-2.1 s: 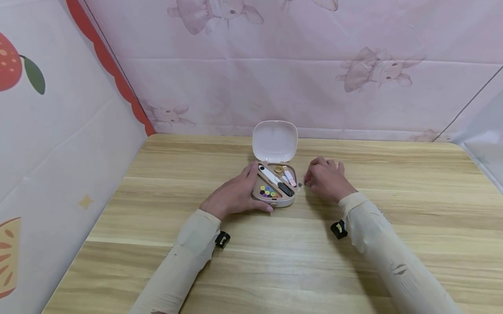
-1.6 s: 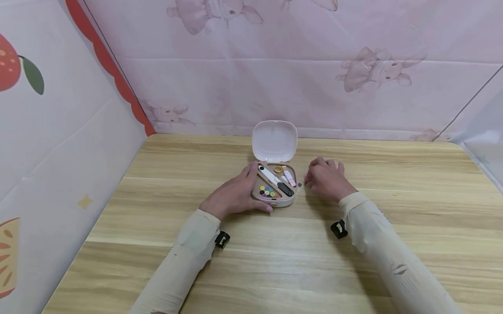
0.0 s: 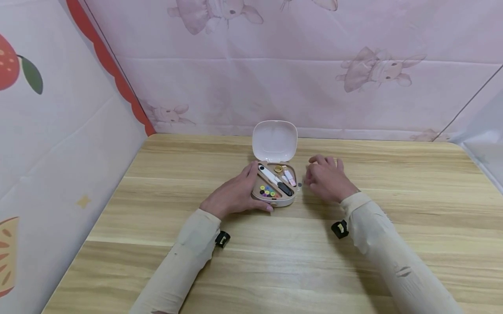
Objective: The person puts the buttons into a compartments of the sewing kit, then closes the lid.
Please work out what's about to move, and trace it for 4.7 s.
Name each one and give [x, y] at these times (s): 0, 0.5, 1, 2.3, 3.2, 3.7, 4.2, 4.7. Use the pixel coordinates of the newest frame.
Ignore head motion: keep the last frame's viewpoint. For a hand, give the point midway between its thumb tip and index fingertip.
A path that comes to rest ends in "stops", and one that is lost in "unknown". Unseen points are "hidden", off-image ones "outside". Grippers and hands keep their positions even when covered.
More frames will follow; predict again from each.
dark button: [307, 182] [303, 175] [297, 174] [272, 185] [268, 190] stops
right hand: [307, 184] [303, 176] [296, 174] [272, 187] stops

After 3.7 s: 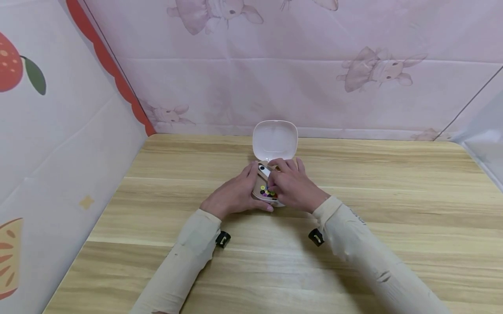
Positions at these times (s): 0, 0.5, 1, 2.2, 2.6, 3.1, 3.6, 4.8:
right hand: [271, 191] [271, 191] [270, 187] [293, 174] [299, 174] [300, 180] [298, 184] [303, 186]

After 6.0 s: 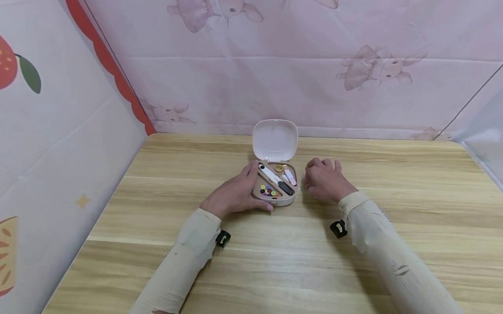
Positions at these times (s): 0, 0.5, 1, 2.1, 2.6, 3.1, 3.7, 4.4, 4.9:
blue-gray button: [303, 181] [301, 178] [299, 175] [274, 184] [270, 188] stops
right hand: [305, 187] [306, 182] [297, 175] [272, 188] [269, 192] [269, 192] [269, 192] [269, 191] [277, 180]

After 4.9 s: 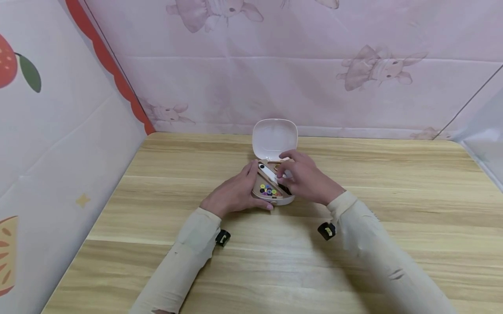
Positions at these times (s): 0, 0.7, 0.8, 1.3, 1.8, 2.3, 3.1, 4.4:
right hand: [276, 181] [293, 176] [295, 175] [299, 178] [296, 186] [297, 187] [300, 186] [303, 183]

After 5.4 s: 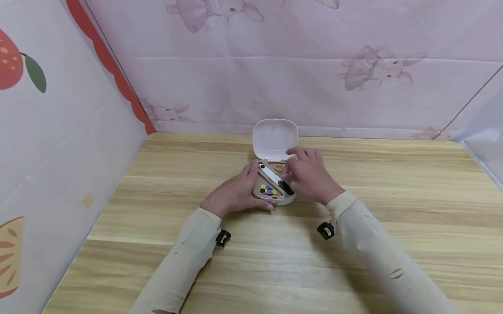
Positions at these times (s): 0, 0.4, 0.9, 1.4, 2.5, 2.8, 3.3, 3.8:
translucent white button: [283, 176] [272, 183] [266, 187] stops
left hand: [264, 180] [264, 181] [264, 182] [263, 181] [263, 180] [264, 181] [263, 180] [250, 162]
right hand: [283, 178] [270, 185] [266, 189] [265, 190] [265, 189] [266, 188] [277, 172] [299, 151]

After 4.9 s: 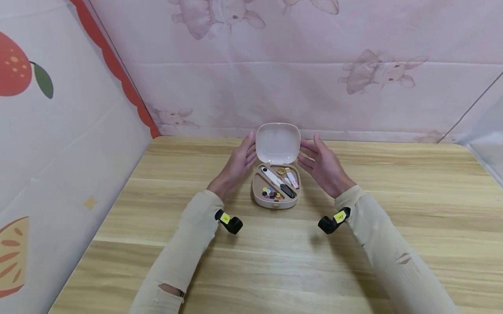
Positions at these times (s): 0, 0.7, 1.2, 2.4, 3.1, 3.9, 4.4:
white sewing kit lid: [278, 143] [278, 145] [277, 150] [277, 168] [276, 178] stops
left hand: [250, 133] [249, 136] [250, 143] [256, 166] [258, 177] [259, 180] [262, 171]
right hand: [303, 138] [300, 140] [301, 144] [289, 167] [287, 176] unknown

